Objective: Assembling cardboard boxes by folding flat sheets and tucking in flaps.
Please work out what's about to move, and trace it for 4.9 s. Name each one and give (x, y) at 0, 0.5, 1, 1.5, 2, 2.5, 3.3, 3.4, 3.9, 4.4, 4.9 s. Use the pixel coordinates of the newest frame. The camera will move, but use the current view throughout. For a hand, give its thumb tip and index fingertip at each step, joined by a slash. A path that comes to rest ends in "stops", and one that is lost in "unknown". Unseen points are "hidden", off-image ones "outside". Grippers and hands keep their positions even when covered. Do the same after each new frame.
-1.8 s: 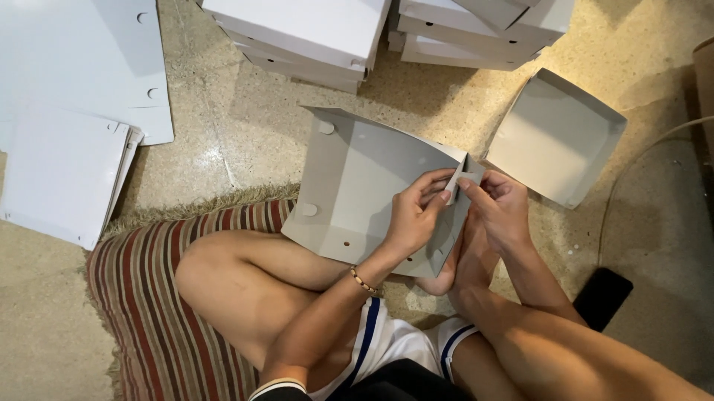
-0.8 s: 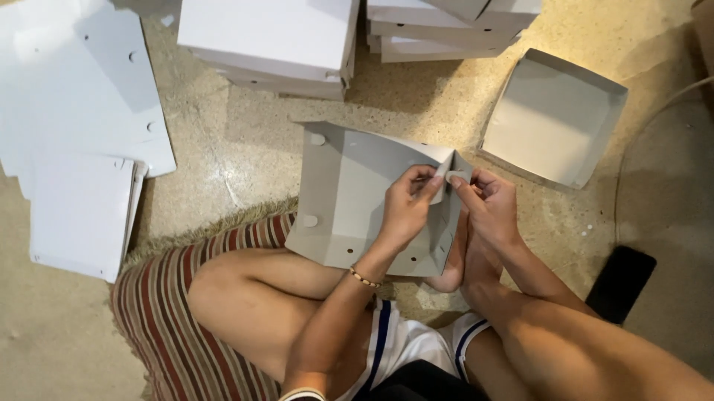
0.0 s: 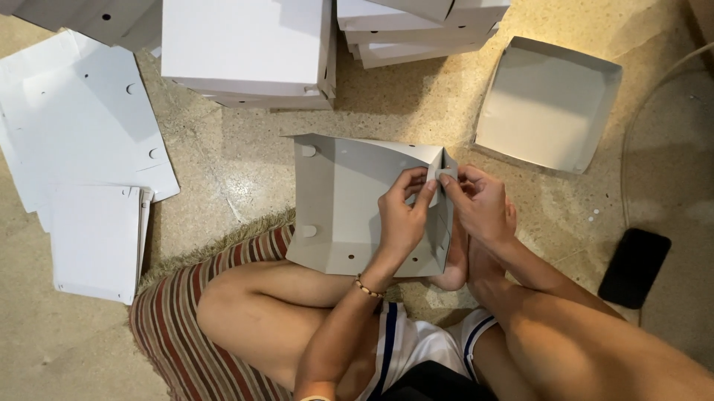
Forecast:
deep cardboard box base with round holes: (366, 205) (365, 206) (364, 206) (362, 207) (364, 206) (363, 206) (361, 207) (361, 206) (392, 210) (437, 165) (384, 169)
left hand: (430, 180)/(429, 174) (429, 181)/(427, 174) (434, 182)/(434, 172) (430, 186)/(431, 174) (429, 184)/(428, 171) (433, 182)/(428, 164) (435, 187)/(434, 166) (432, 183)/(429, 163) (484, 237)/(489, 216) (420, 250)/(432, 247) (453, 225)/(430, 202)
right hand: (440, 177)/(441, 179) (436, 178)/(437, 181) (439, 177)/(443, 180) (434, 180)/(437, 180) (435, 176)/(438, 175) (439, 174)/(443, 170) (436, 177)/(441, 171) (436, 176)/(437, 170) (477, 167)/(483, 160) (517, 160)/(516, 117) (456, 212)/(442, 179)

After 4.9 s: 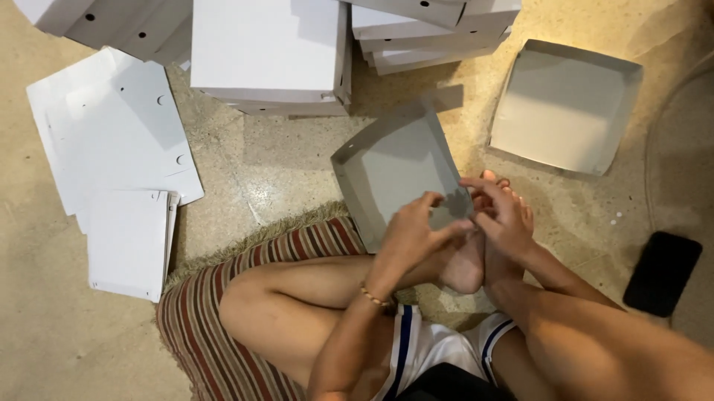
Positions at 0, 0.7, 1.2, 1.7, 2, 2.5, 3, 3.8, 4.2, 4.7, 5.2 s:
deep cardboard box base with round holes: (399, 173) (410, 178) (415, 173) (404, 171) (400, 171) (397, 171) (395, 173) (392, 175) (388, 177) stops
left hand: (469, 227)/(445, 204) (479, 229)/(468, 233) (467, 225)/(455, 228) (458, 198)/(453, 206) (457, 199)/(456, 207) (457, 202)/(457, 205) (455, 202)/(454, 204) (463, 217)/(460, 206) (457, 217)/(458, 207) (459, 218)/(460, 206) (456, 213)/(455, 198)
right hand: (472, 215)/(458, 182) (482, 175)/(483, 180) (493, 172)/(496, 177) (476, 202)/(476, 180) (473, 201)/(473, 182) (473, 197)/(471, 180) (468, 202)/(469, 184) (469, 207)/(467, 189) (464, 210)/(462, 192) (463, 211)/(461, 193) (465, 211)/(461, 204)

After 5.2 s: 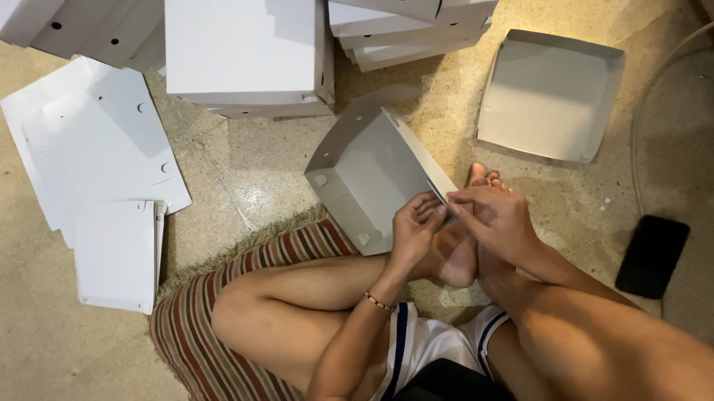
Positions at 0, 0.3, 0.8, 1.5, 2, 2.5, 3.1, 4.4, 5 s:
deep cardboard box base with round holes: (375, 178) (381, 179) (414, 187) (415, 199) (414, 195) (414, 194) (401, 194) stops
left hand: (446, 208)/(444, 193) (433, 195)/(434, 189) (483, 234)/(473, 217) (426, 124)/(446, 136) (412, 160)/(412, 155) (399, 146)/(379, 120) (432, 179)/(419, 153) (432, 173)/(420, 154) (430, 172)/(421, 151)
right hand: (454, 207)/(450, 199) (448, 220)/(444, 215) (447, 165)/(486, 129) (462, 158)/(483, 135) (456, 160)/(461, 152) (462, 152)/(468, 144) (441, 156)/(445, 151) (439, 164)/(441, 150) (440, 179)/(434, 159)

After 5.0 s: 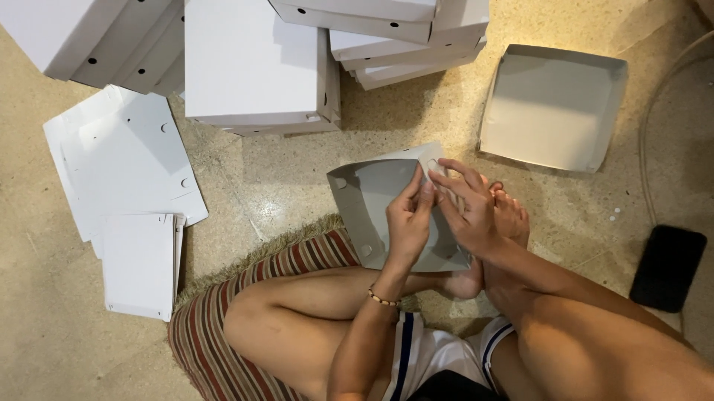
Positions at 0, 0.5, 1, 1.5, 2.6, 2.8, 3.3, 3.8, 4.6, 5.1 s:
deep cardboard box base with round holes: (397, 207) (402, 189) (401, 180) (353, 187) (417, 228) (419, 226) (421, 221) (412, 215) hidden hidden
shallow white cardboard box lid: (552, 108) (552, 108) (544, 114) hidden (389, 174) (391, 172) (393, 167) (389, 158) (389, 185) (395, 191)
left hand: (427, 184)/(419, 163) (434, 165)/(408, 140) (371, 218)/(346, 195) (390, 239)/(373, 196) (364, 222)/(342, 208) (381, 236)/(337, 203) (386, 235)/(350, 196) (373, 233)/(347, 214) (339, 204)/(313, 194) (328, 170)/(324, 168)
right hand: (437, 190)/(431, 171) (449, 174)/(449, 142) (539, 164)/(540, 170) unknown

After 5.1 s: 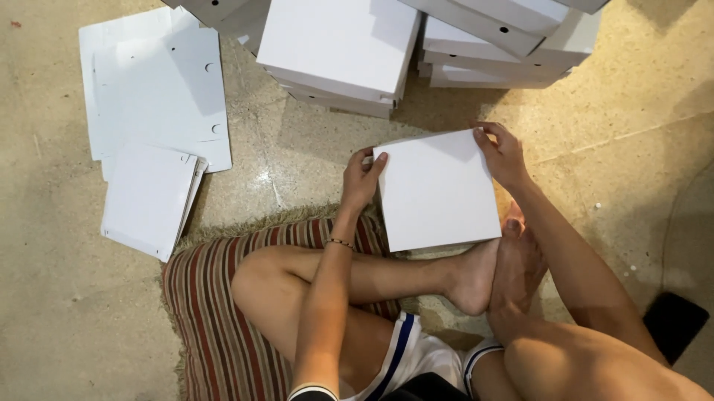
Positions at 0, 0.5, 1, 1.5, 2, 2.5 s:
deep cardboard box base with round holes: hidden hidden hidden (300, 91) (340, 96) (356, 85)
shallow white cardboard box lid: (437, 190) (433, 194) (347, 190) (292, 29) (346, 20) (362, 8)
left hand: (386, 151)/(375, 148) (368, 151)/(362, 152) (197, 197)/(239, 160) (191, 197)/(229, 170) (205, 190)/(237, 169) (219, 184)/(247, 168)
right hand: (473, 130)/(473, 124) (473, 131)/(475, 133) (415, 224)/(406, 167) (343, 55)/(352, 48) (394, 71)/(396, 65) (425, 39)/(429, 42)

